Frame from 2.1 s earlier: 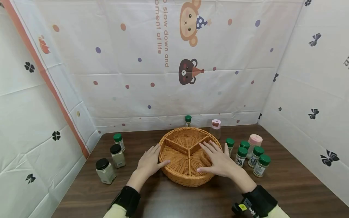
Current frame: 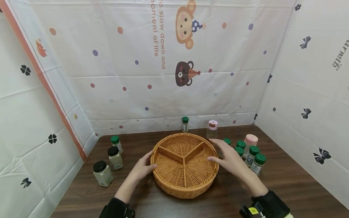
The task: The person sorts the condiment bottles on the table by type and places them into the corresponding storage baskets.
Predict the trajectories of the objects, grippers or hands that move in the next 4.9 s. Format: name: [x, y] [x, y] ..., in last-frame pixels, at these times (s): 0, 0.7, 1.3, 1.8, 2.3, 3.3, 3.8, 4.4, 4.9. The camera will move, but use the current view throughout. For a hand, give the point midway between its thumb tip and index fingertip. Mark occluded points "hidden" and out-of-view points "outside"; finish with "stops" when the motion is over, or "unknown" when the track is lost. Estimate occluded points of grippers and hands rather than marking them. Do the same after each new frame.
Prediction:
right hand: [210, 150] [210, 151] [227, 152] [247, 149] [270, 147] [267, 153] [266, 158] [265, 160] [257, 166]

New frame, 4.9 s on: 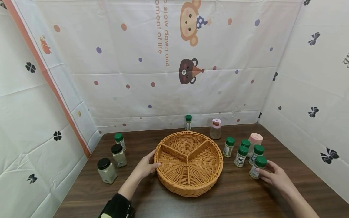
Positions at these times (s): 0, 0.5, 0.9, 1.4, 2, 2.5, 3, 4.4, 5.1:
green-capped spice bottle: [258, 167] [255, 168] [254, 168] [253, 168] [251, 169] [248, 170] [243, 166] [231, 159] [227, 158]
right hand: [262, 166] [259, 166] [258, 166] [256, 167] [254, 166] [252, 168] [246, 164] [234, 158] [228, 155]

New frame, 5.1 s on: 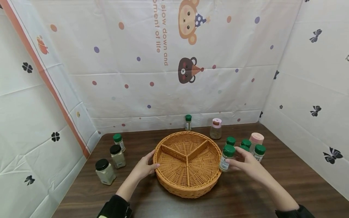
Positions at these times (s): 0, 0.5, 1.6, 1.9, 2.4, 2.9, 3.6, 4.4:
green-capped spice bottle: [226, 158] [221, 156] [208, 152] [205, 151] [201, 149] [198, 148] [195, 147] [192, 146]
right hand: [229, 155] [223, 152] [210, 149] [207, 148] [202, 147] [199, 146] [196, 145] [193, 144]

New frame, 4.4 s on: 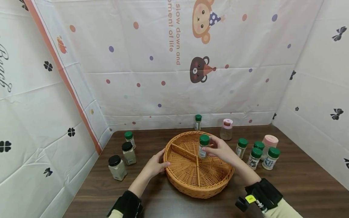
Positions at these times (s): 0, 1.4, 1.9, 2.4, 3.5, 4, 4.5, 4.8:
green-capped spice bottle: [203, 147] [198, 145] [194, 141] [191, 139] [180, 137] stops
right hand: [204, 145] [198, 143] [194, 139] [192, 137] [181, 136] stops

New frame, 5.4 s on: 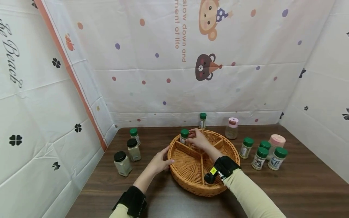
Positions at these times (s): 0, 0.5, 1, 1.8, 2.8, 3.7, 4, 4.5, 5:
right hand: [189, 136] [192, 135] [196, 134] [203, 133] [214, 132] [230, 129] [236, 129] [242, 130] [245, 133]

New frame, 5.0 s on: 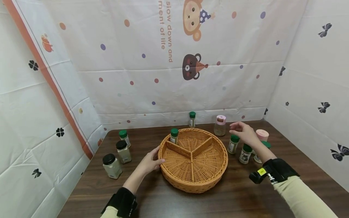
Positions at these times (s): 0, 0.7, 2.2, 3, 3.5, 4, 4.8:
green-capped spice bottle: [233, 144] [233, 144] [229, 138] [229, 130] [224, 127] [216, 128] [201, 131]
right hand: [232, 129] [231, 138] [231, 131] [231, 126] [226, 122] [218, 123] [202, 125]

